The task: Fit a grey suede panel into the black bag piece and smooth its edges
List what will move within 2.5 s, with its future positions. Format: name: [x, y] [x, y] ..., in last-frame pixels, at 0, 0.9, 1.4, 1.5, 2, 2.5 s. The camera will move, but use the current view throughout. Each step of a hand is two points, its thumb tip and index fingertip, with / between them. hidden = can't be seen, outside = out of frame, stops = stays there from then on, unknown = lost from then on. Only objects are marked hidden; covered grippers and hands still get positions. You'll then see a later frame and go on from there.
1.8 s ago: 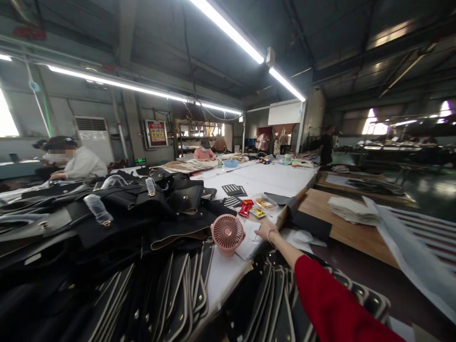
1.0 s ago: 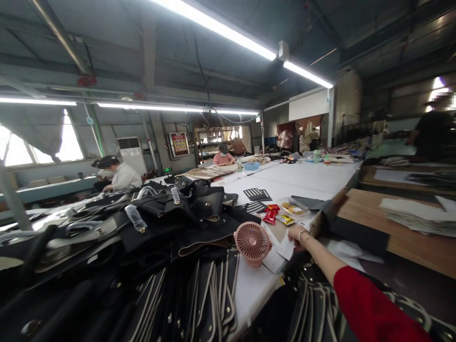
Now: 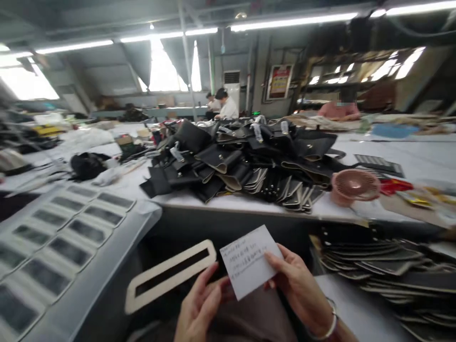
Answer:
white handwritten paper note: [252, 261] [196, 296] [196, 299] [195, 300] stops
left hand: [212, 291]/[218, 272] [182, 310]/[190, 303] [184, 309]/[190, 306] [184, 309]/[190, 307] [186, 311]/[192, 309] [183, 317]/[190, 311]
right hand: [268, 253]/[263, 256] [203, 292]/[201, 295] [202, 293]/[200, 297] [201, 294]/[199, 298] stops

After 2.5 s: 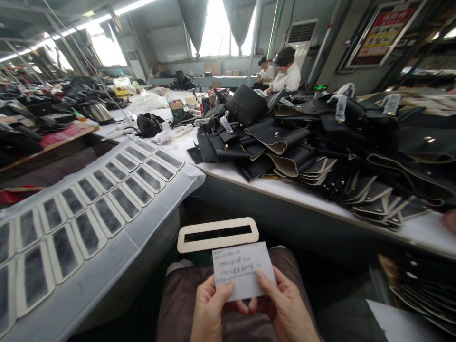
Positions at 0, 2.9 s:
right hand: [256, 270]/[248, 272] [257, 295]/[245, 281]

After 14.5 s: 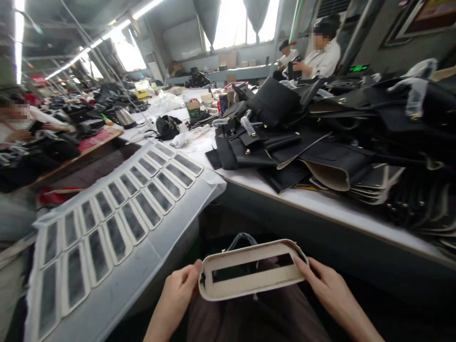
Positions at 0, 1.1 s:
left hand: [199, 261]/[207, 281] [200, 279]/[202, 299]

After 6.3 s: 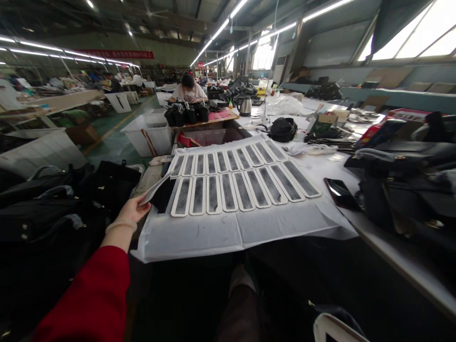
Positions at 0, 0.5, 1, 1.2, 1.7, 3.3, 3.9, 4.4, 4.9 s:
black bag piece with cream rim: [339, 331] [339, 331] [339, 331] [339, 331] [339, 331] outside outside outside outside
grey suede panel with cream border: hidden [163, 170] [246, 190] [429, 292] hidden outside outside outside outside

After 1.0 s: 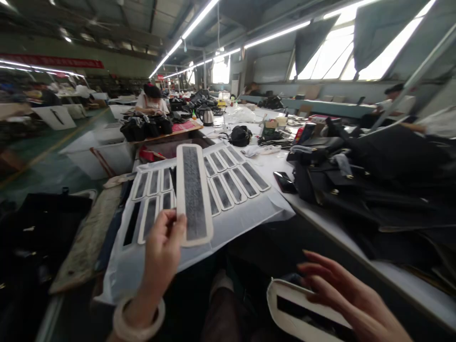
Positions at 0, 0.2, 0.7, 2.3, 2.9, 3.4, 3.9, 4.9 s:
black bag piece with cream rim: [306, 314] [306, 314] [306, 314] [294, 338] outside outside outside [306, 335]
grey suede panel with cream border: [193, 194] [301, 234] outside [341, 324] [333, 326] [343, 330] stops
left hand: [185, 218]/[182, 221] [294, 303]/[296, 284] [316, 298]/[289, 249] [254, 284]/[259, 280] [267, 284]/[278, 281] [268, 282]/[281, 280] [258, 286]/[272, 280] [265, 286]/[275, 281]
right hand: [314, 273]/[301, 247] [309, 266]/[307, 221] outside/[445, 272] outside/[323, 283] outside/[315, 304] outside/[320, 310] outside/[297, 320] [292, 327]/[280, 298]

